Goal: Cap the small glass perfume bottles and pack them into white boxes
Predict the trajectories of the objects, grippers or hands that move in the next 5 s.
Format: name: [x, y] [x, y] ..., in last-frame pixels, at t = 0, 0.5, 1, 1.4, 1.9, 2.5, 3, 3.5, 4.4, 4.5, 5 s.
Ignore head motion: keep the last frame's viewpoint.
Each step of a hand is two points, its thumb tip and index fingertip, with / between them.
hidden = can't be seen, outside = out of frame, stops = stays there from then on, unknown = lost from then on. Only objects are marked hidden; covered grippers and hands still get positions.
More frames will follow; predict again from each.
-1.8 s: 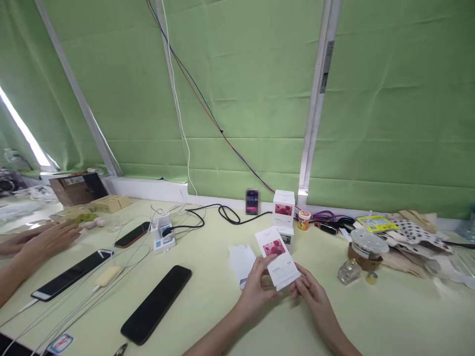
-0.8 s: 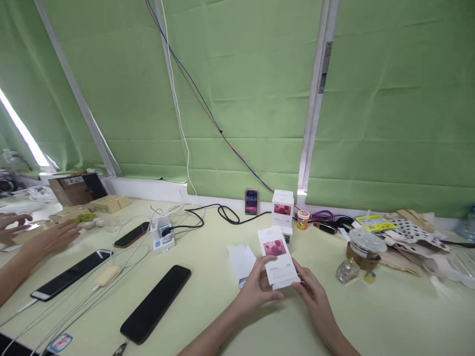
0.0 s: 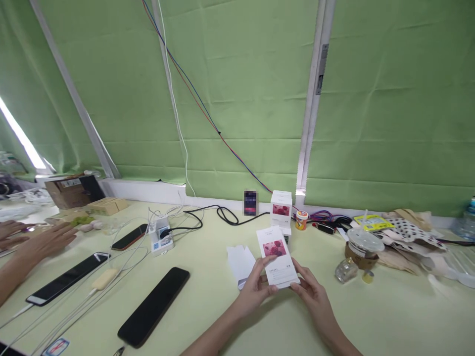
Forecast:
white carton with red flower print: [277, 259] [282, 263] [287, 266] [282, 286] [289, 298] [284, 289] [279, 283] [284, 284] [289, 278] stops
left hand: [277, 285]/[276, 258] [285, 295]/[282, 268] [280, 296]/[270, 256] [287, 312]/[270, 253] [294, 328]/[282, 277] [282, 307]/[273, 266] [275, 297]/[268, 259] [275, 293]/[274, 260] [236, 255]/[225, 252] [238, 262]/[229, 257] [224, 253]/[224, 245]
right hand: [295, 282]/[293, 258] [301, 279]/[296, 263] [297, 278]/[291, 263] [292, 280]/[284, 270] [290, 319]/[296, 286] [299, 291]/[293, 273] [290, 292]/[294, 266] [292, 286]/[293, 264] [296, 277]/[301, 255] [295, 278]/[302, 255] [305, 298]/[301, 289]

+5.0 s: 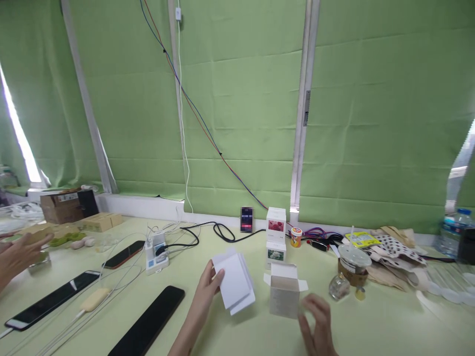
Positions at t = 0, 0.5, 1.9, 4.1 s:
plain white inner box: [234, 282] [253, 331] [253, 338] [270, 324]
left hand: [225, 267]/[224, 260] [241, 310]/[245, 312] [250, 317]/[244, 309] unknown
right hand: [302, 314]/[298, 304] [260, 349]/[260, 312] [272, 350]/[264, 341] [291, 316]/[283, 301]

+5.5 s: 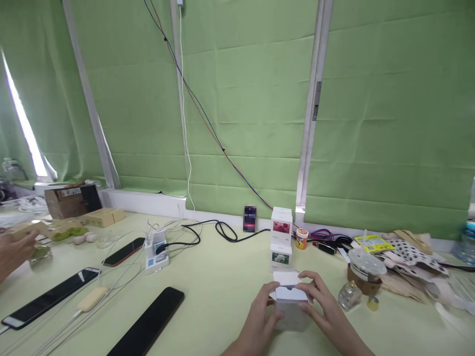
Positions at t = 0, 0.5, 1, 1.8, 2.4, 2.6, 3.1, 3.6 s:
white carton with red flower print: [291, 311] [288, 309] [289, 310] [283, 299] [282, 295] stops
plain white inner box: [292, 297] [289, 296] [289, 296] [283, 293] [282, 289] stops
small glass perfume bottle: [350, 296] [350, 296] [350, 296] [349, 296] [346, 297] [340, 308] [335, 313] [325, 304]
small gold spray cap: [373, 303] [373, 303] [373, 303] hidden hidden hidden [373, 299] [361, 293]
left hand: [278, 314]/[280, 286] [276, 313]/[284, 300] [281, 302]/[284, 301] [278, 308]/[259, 266] outside [333, 353]/[320, 294] [339, 308]/[327, 300] [327, 295]/[319, 291]
right hand: [303, 300]/[297, 291] [303, 325]/[299, 322] [302, 303]/[297, 289] [357, 289]/[357, 276] [352, 296]/[349, 280] [353, 299]/[347, 284] [365, 297]/[369, 294] [364, 290]/[359, 286]

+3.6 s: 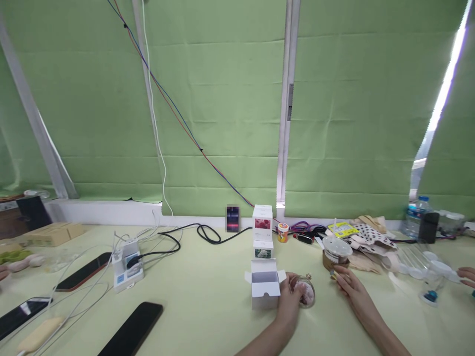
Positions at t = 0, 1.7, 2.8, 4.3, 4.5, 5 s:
small glass perfume bottle: [304, 293] [307, 293] [308, 294] [310, 299] stops
small gold spray cap: [335, 277] [318, 283] [320, 286] [324, 294] stops
left hand: [306, 284]/[299, 282] [312, 299]/[303, 287] [313, 302]/[307, 292] [310, 305]/[311, 284] [311, 306]/[312, 285] [313, 306]/[314, 286]
right hand: [337, 274]/[333, 271] [322, 282]/[320, 283] [323, 284]/[319, 282] [323, 286]/[332, 304] [324, 286]/[335, 308] [326, 283]/[341, 316]

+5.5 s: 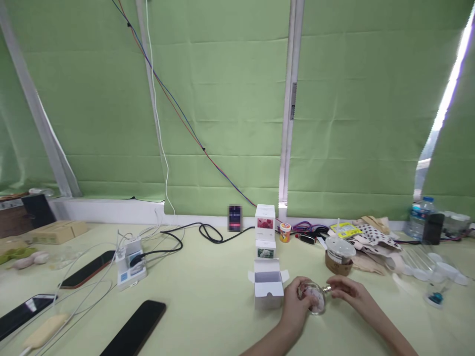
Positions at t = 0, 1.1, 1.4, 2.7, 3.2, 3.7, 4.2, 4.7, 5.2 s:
right hand: [331, 290]/[327, 284] [329, 288]/[337, 308] [333, 282]/[330, 303] [331, 282]/[329, 296] [331, 283]/[326, 292] [328, 284]/[334, 302] [330, 287]/[332, 303] [335, 283]/[329, 294] [334, 279]/[329, 297]

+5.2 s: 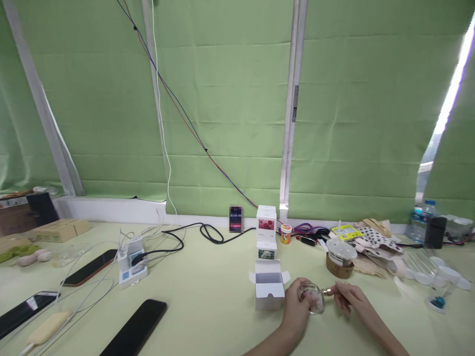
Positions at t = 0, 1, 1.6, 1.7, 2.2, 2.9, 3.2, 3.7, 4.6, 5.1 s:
right hand: [335, 280]/[330, 299] [342, 279]/[327, 292] [343, 278]/[331, 301] [345, 278]/[331, 301] [348, 277]/[328, 293] [342, 277]/[328, 295] [341, 277]/[330, 298] [343, 278]/[331, 299] [341, 278]/[329, 297] [345, 279]/[329, 297]

